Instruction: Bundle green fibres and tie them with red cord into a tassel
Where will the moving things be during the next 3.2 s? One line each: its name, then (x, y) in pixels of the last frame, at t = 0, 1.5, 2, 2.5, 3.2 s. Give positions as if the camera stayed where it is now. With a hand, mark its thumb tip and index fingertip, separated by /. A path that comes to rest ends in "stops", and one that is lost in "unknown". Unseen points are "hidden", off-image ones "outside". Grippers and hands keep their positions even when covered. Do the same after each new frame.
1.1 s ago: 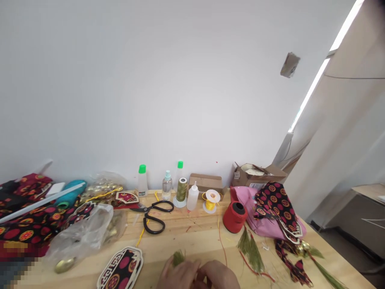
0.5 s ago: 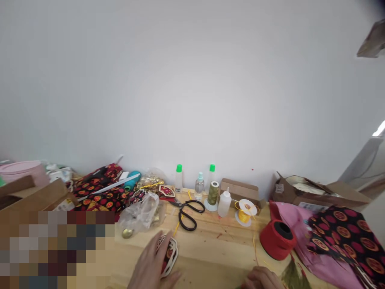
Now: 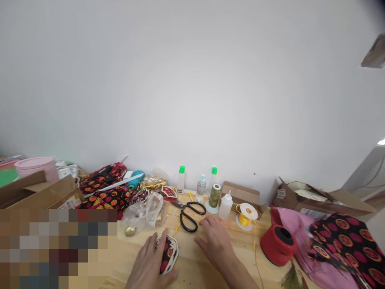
white-framed patterned fabric ornament with yellow cord: (166, 254) (201, 254) hidden hidden (218, 243)
left hand: (168, 268)/(163, 231) (218, 241)/(218, 238) (220, 232)/(219, 229) (217, 239)/(217, 240) (224, 256)/(229, 248)
right hand: (202, 239)/(201, 229) (215, 253)/(205, 259) unknown

